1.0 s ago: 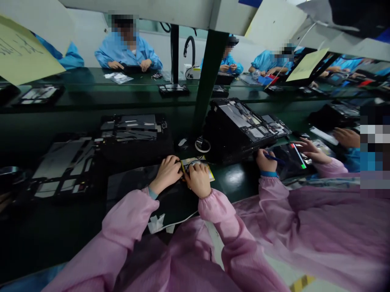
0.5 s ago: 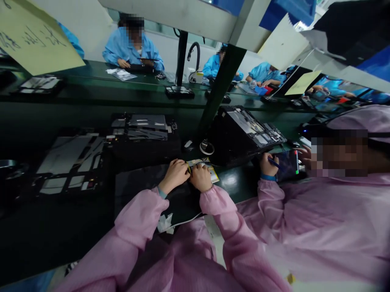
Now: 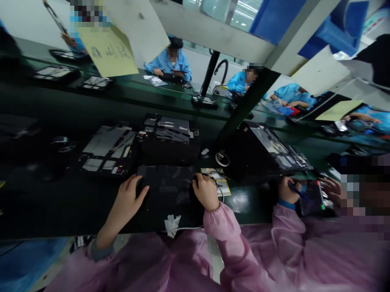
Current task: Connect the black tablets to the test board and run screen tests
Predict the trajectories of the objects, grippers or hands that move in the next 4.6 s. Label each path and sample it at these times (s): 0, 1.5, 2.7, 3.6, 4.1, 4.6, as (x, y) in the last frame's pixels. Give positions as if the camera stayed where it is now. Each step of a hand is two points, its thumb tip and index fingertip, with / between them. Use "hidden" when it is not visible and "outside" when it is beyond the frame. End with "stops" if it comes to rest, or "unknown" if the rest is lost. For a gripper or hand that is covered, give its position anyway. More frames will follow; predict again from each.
black tablet with taped silver back: (168, 191) (163, 200) (175, 118) stops
black tablet with taped silver back: (169, 130) (169, 130) (173, 134) (163, 147) (165, 190) (161, 191)
right hand: (197, 180)/(197, 177) (174, 219)/(175, 187) (197, 124)/(195, 122) (199, 146)/(201, 142) (193, 185)/(194, 180) (186, 191)/(181, 188)

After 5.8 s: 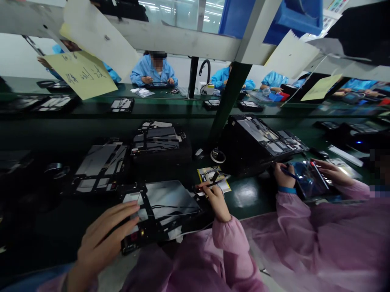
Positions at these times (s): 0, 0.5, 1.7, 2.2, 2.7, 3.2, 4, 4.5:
black tablet with taped silver back: (161, 211) (158, 205) (153, 202) stops
right hand: (203, 186)/(200, 187) (202, 191)/(198, 190) (214, 176)/(208, 175) (210, 184)/(208, 184) (211, 186)/(206, 184) (210, 189)/(205, 187) (231, 212)/(226, 212) (210, 200)/(209, 201)

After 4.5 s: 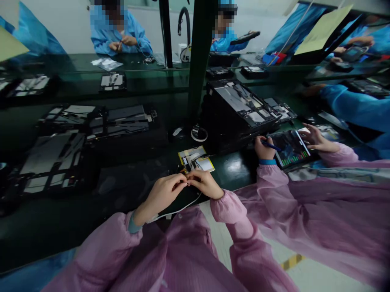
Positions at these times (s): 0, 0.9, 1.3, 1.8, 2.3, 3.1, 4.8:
black tablet with taped silver back: (134, 187) (134, 187) (134, 187) (134, 187) (134, 187) (140, 189) (139, 175)
white USB cable: (186, 207) (186, 207) (186, 207) (186, 207) (186, 207) (197, 199) hidden
left hand: (185, 183)/(186, 185) (183, 182)/(182, 184) (182, 183)/(182, 184) (183, 183)/(182, 186) (181, 182)/(182, 186) (102, 188)/(96, 182) (89, 181)/(94, 171)
right hand: (185, 181)/(185, 181) (184, 183)/(188, 186) (184, 184)/(188, 187) (185, 185)/(187, 189) (185, 183)/(186, 185) (199, 156)/(193, 151) (112, 174)/(105, 175)

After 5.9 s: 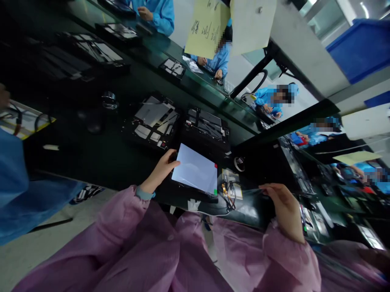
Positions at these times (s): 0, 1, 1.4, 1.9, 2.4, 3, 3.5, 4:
clear protective screen film: (239, 197) (229, 182) (238, 186) (243, 187) (244, 190) (211, 177) (193, 170) (192, 171)
left hand: (181, 161)/(181, 153) (179, 156)/(176, 151) (180, 156)/(182, 152) (179, 158)/(185, 151) (179, 158)/(183, 151) (179, 157)/(178, 153) (176, 157)/(174, 152) (173, 156)/(169, 151)
right hand: (267, 188)/(265, 187) (254, 181)/(253, 181) (267, 179)/(267, 179) (273, 182)/(274, 181) (276, 185)/(278, 184) (229, 174)/(227, 170) (220, 203)/(218, 195) (219, 202)/(217, 193)

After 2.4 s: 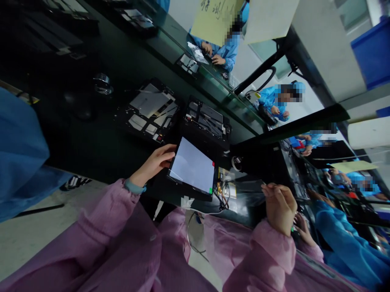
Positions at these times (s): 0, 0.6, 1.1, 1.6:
clear protective screen film: (239, 191) (208, 175) (190, 167) (188, 167)
left hand: (176, 153)/(180, 147) (175, 152)/(175, 148) (172, 152)/(170, 147) (169, 150)/(165, 145)
right hand: (274, 189)/(275, 188) (226, 174)/(225, 170) (214, 202)/(213, 193) (213, 201)/(213, 192)

